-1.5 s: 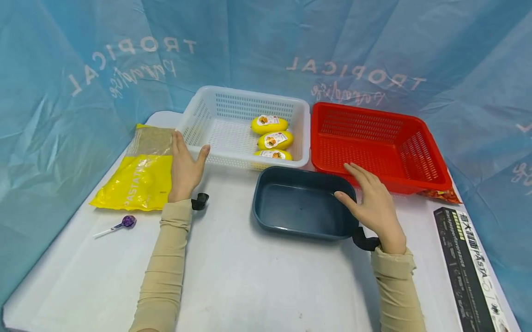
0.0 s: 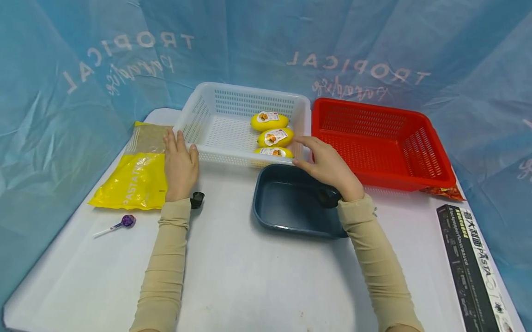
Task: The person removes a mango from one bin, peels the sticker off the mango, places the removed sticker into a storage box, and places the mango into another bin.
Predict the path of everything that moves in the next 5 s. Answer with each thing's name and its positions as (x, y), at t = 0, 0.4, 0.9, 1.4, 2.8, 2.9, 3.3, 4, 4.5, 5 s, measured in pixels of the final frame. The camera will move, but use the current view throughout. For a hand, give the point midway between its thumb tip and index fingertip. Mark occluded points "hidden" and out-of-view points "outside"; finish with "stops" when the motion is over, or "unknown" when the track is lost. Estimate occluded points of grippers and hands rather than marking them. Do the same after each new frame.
yellow mango: (274, 154) (274, 154) (274, 154) (274, 154) (274, 154) (274, 154) (274, 154) (267, 154) (266, 153) (263, 148)
white fruit sticker: (274, 152) (274, 152) (274, 152) (274, 152) (274, 152) (274, 152) (274, 152) (266, 150) (268, 149) (267, 143)
right hand: (287, 152) (282, 144) (277, 143) (266, 144) (259, 146) (259, 148) (257, 150) (257, 153) (256, 151) (252, 147)

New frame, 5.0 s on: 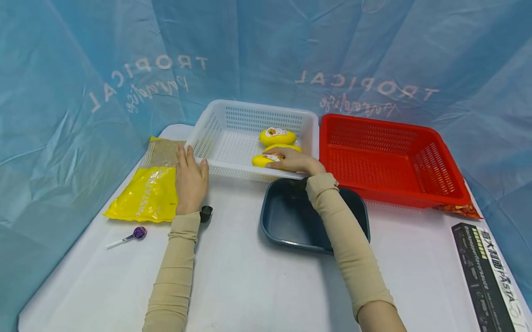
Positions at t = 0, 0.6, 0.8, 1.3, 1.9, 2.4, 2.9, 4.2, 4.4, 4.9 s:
yellow mango: (270, 161) (271, 158) (272, 156) (274, 167) (281, 185) (286, 208) (294, 234) (298, 276) (299, 279) (300, 285)
white fruit sticker: (273, 158) (275, 154) (277, 152) (281, 164) (289, 183) (295, 207) (302, 234) (303, 276) (305, 280) (310, 286)
right hand: (260, 160) (263, 156) (264, 154) (266, 167) (273, 185) (277, 209) (284, 234) (294, 271) (298, 271) (299, 274)

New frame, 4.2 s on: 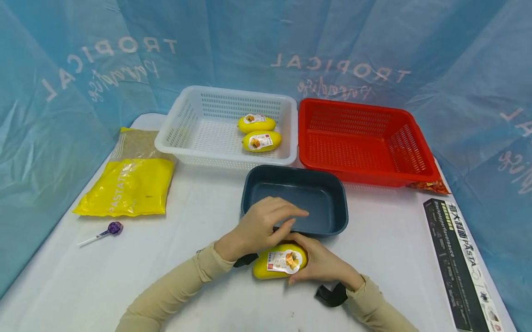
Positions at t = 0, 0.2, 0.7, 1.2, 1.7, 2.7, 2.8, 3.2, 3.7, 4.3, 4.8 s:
white fruit sticker: (284, 262) (286, 265) (291, 271) (293, 270) (289, 268) (279, 226) (279, 216) (274, 194) (270, 186) (271, 187) (273, 192)
left hand: (294, 217) (298, 243) (298, 258) (300, 261) (297, 258) (278, 216) (275, 204) (265, 188) (266, 184) (269, 189) (272, 192)

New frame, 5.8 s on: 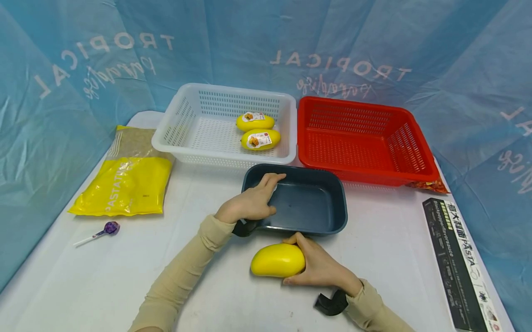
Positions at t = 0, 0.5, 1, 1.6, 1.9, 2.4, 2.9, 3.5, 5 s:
yellow mango: (278, 260) (277, 261) (279, 263) (280, 270) (284, 276) (286, 271) (286, 270) (287, 269) (312, 243)
left hand: (275, 191) (288, 206) (287, 236) (277, 248) (281, 254) (286, 268) (286, 273) (287, 274) (309, 244)
right hand: (278, 262) (278, 262) (277, 262) (279, 261) (286, 264) (297, 258) (287, 245) (289, 232) (361, 170)

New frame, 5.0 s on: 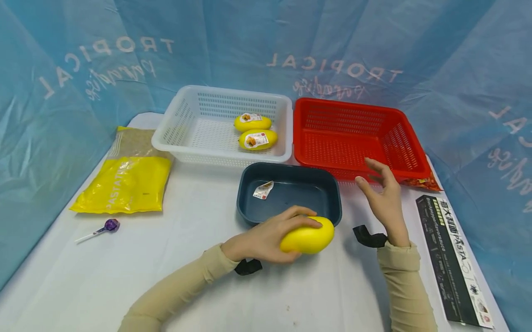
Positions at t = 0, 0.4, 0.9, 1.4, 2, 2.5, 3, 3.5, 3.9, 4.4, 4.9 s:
yellow mango: (307, 237) (318, 220) (325, 206) (333, 183) (329, 170) (329, 148) (329, 138) (326, 144) (327, 151) (328, 161) (327, 161)
left hand: (304, 238) (315, 221) (322, 205) (328, 183) (323, 169) (325, 146) (327, 134) (326, 141) (328, 148) (325, 156) (325, 155)
right hand: (354, 168) (380, 163) (390, 166) (401, 168) (412, 167) stops

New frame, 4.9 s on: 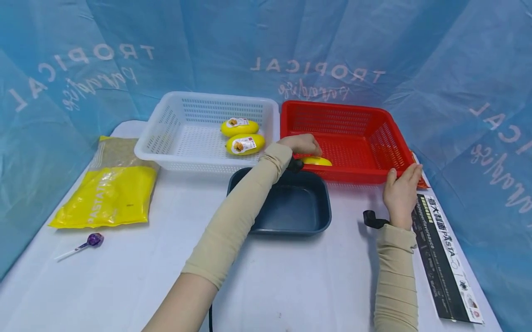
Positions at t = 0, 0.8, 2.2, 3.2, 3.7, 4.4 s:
left hand: (313, 157) (302, 153) (200, 136) (147, 142) stops
right hand: (399, 166) (398, 167) (350, 168) (280, 165) (259, 146) (242, 138)

